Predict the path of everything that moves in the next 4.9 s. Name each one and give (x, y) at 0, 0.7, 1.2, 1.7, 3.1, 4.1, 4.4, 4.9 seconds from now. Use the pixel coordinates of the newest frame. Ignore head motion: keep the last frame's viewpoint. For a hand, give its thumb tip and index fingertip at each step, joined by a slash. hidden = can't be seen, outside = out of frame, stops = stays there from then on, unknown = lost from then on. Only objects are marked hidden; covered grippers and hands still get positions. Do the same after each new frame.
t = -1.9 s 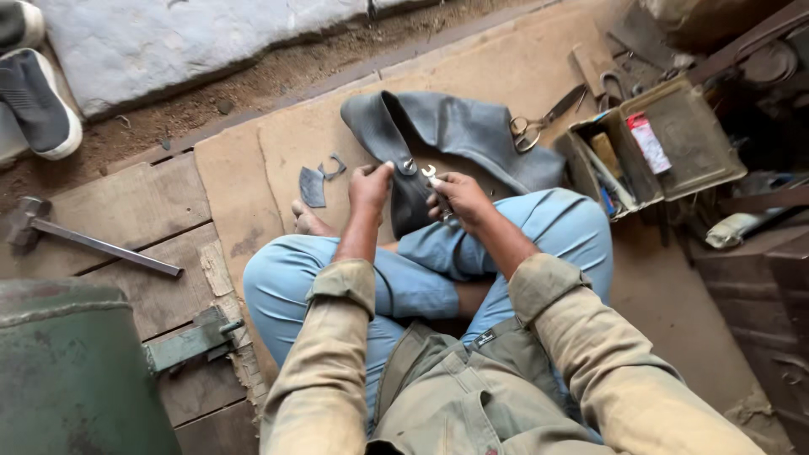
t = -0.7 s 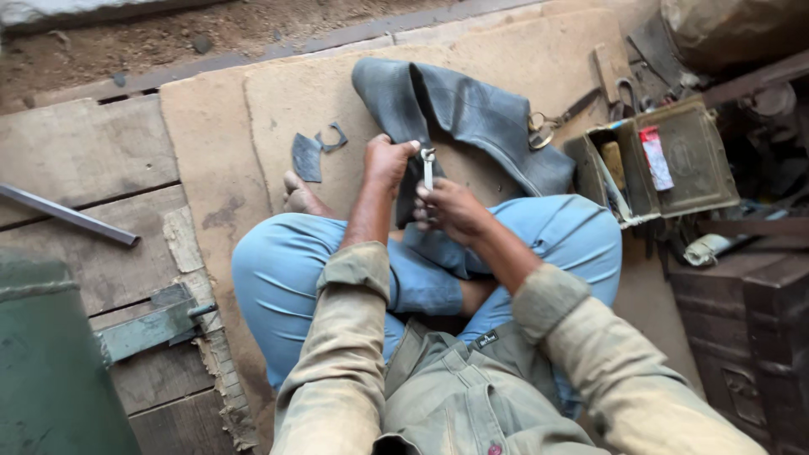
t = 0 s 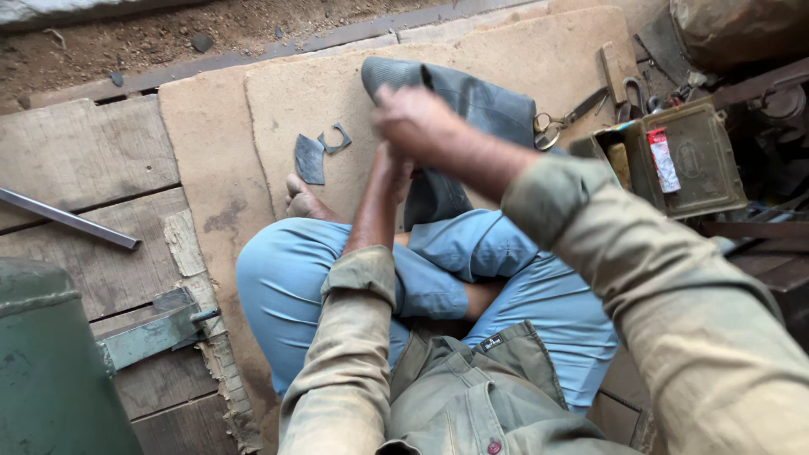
grey rubber inner tube: (461, 104) (433, 110) (434, 99) (428, 106) (445, 104) (441, 105) (459, 107) (459, 107)
small silver wrench: (440, 170) (442, 157) (481, 117) (500, 151) (536, 153) stops
tube valve with round base: (424, 153) (413, 151) hidden hidden (432, 143) (415, 221) (455, 183) (438, 184)
left hand: (421, 136)/(420, 136) (407, 149)/(398, 152) (409, 144)/(387, 119) (410, 145)/(404, 137) (430, 133)/(407, 138) (404, 131)/(386, 137) (413, 124)/(383, 110) (432, 184)/(426, 175)
right hand: (399, 138)/(394, 124) (470, 165)/(462, 165) (496, 123)/(491, 119) (494, 157)/(494, 150) (435, 147)/(437, 142) (423, 228)/(417, 230) (460, 188)/(451, 188) (445, 186)/(437, 194)

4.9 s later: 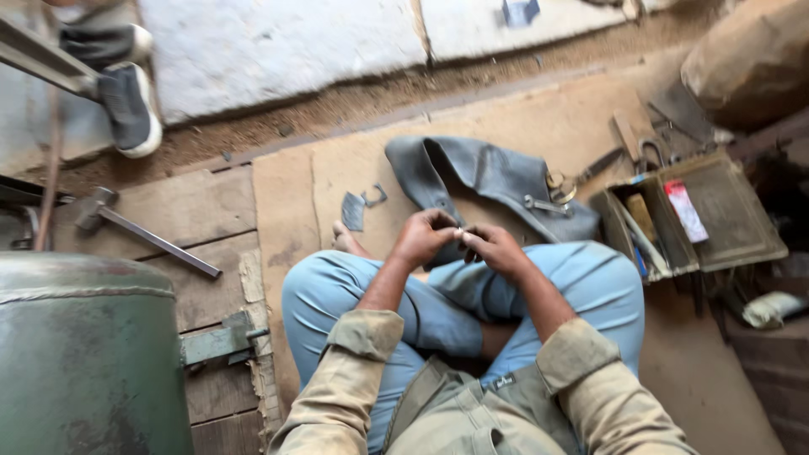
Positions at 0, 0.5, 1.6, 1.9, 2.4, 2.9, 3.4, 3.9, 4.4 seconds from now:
tube valve with round base: (460, 234) (460, 234) (458, 229) (462, 228) (462, 224) (465, 221) (466, 222) (465, 224) (480, 233)
left hand: (456, 234)/(452, 227) (458, 232)/(458, 222) (455, 225)/(454, 224) (456, 225)/(453, 223) (455, 218)/(454, 218) (458, 217)/(456, 217) (460, 219)/(459, 217) (462, 218)/(462, 218) (451, 221)/(451, 220)
right hand: (464, 234)/(459, 242) (464, 236)/(464, 231) (467, 228)/(464, 226) (469, 226)/(466, 220) (471, 220)/(467, 212) (475, 216)/(471, 210) (478, 216)/(473, 214) (473, 219)/(465, 225) (495, 223)/(488, 229)

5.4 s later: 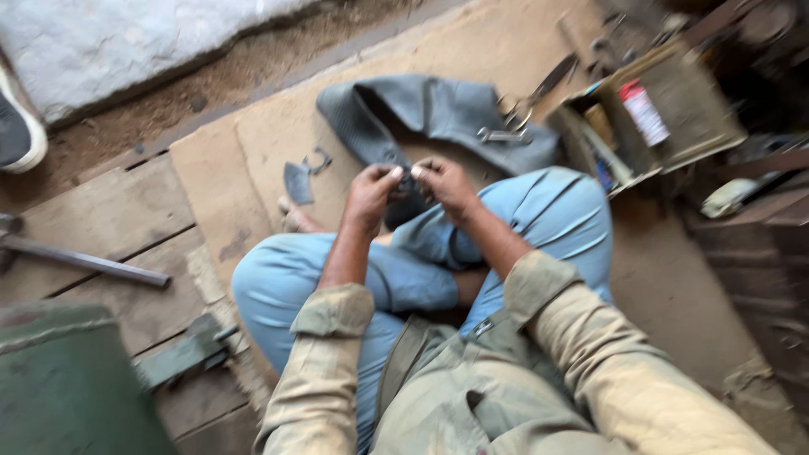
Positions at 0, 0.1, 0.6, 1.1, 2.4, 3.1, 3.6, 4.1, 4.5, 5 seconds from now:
brass-handled scissors: (531, 101) (531, 101) (531, 101) (531, 101) (531, 101) (531, 101) (531, 101) (542, 99) (565, 49) (648, 50)
left hand: (397, 171)/(400, 173) (400, 169)/(404, 170) (402, 166)/(402, 172) (399, 169)/(400, 172) (386, 169)/(390, 161) (389, 167)/(392, 164) (396, 163)/(399, 158) (391, 162)/(393, 157) stops
right hand: (416, 171)/(414, 174) (419, 168)/(417, 171) (418, 166)/(417, 169) (416, 170)/(416, 172) (584, 122)/(573, 117) (538, 143)/(533, 125) (589, 122)/(600, 112) (535, 102)/(532, 100) (560, 53)/(561, 47) (754, 51)/(770, 40)

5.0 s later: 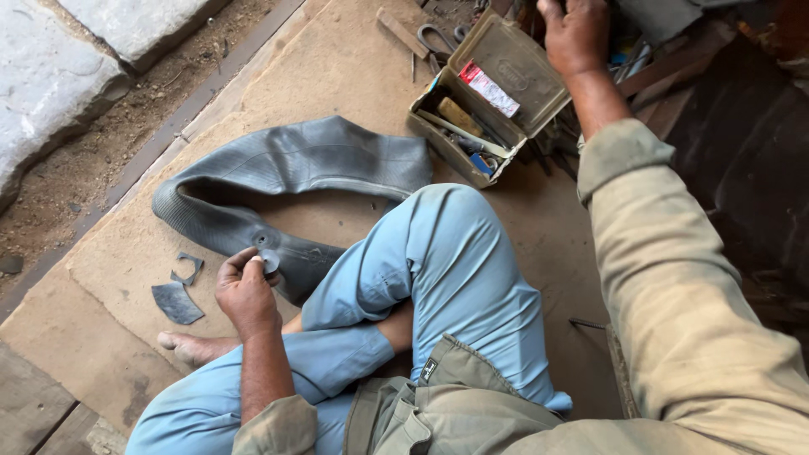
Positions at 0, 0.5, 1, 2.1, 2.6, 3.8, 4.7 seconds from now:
grey rubber inner tube: (284, 162) (284, 162) (284, 162) (284, 162) (284, 162) (271, 175) (234, 201)
tube valve with round base: (267, 262) (264, 261) (262, 263) hidden (452, 108) (455, 120) (455, 120)
brass-handled scissors: (452, 36) (536, 6) hidden hidden hidden hidden hidden
olive hinged toolbox: (487, 101) (465, 121) (465, 121) (465, 121) (454, 126) (461, 123) (461, 123)
left hand: (254, 258)/(255, 251) (251, 258)/(251, 251) (258, 255)/(248, 245) (367, 209)/(361, 204) (385, 190)/(373, 187) (240, 200)/(238, 197) (120, 289)/(135, 275)
right hand: (542, 5)/outside (523, 28)/(533, 13) (440, 48)/(447, 42) (406, 151)/(407, 151) (456, 104)/(458, 109) (469, 139)/(468, 136) (355, 135)/(373, 127)

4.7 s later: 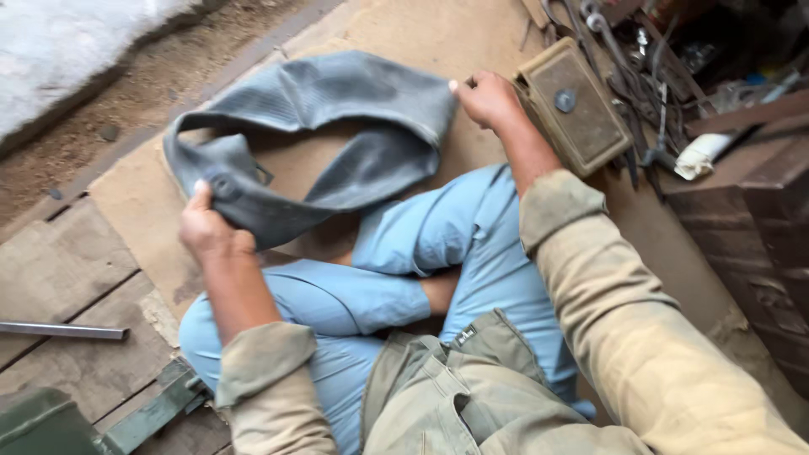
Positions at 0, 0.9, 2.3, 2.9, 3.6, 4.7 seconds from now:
grey rubber inner tube: (310, 126) (284, 131) (299, 108) (313, 77) (334, 64) (347, 92)
tube valve with round base: (565, 100) (565, 100) (610, 17) hidden hidden hidden
flat wooden sanding stick: (536, 13) (536, 13) (536, 13) outside (660, 162) (633, 278)
low wooden stool: hidden hidden (653, 399) (653, 399) (653, 399) (662, 380)
left hand: (197, 178)/(212, 169) (239, 174)/(247, 170) (271, 152)/(266, 169) (287, 151)/(223, 146) (274, 36)/outside (315, 191)/(305, 171)
right hand: (447, 90)/(466, 87) (439, 104)/(439, 96) (613, 33)/(616, 37) (551, 14)/outside (618, 179)/(647, 164) (594, 275)/(604, 264)

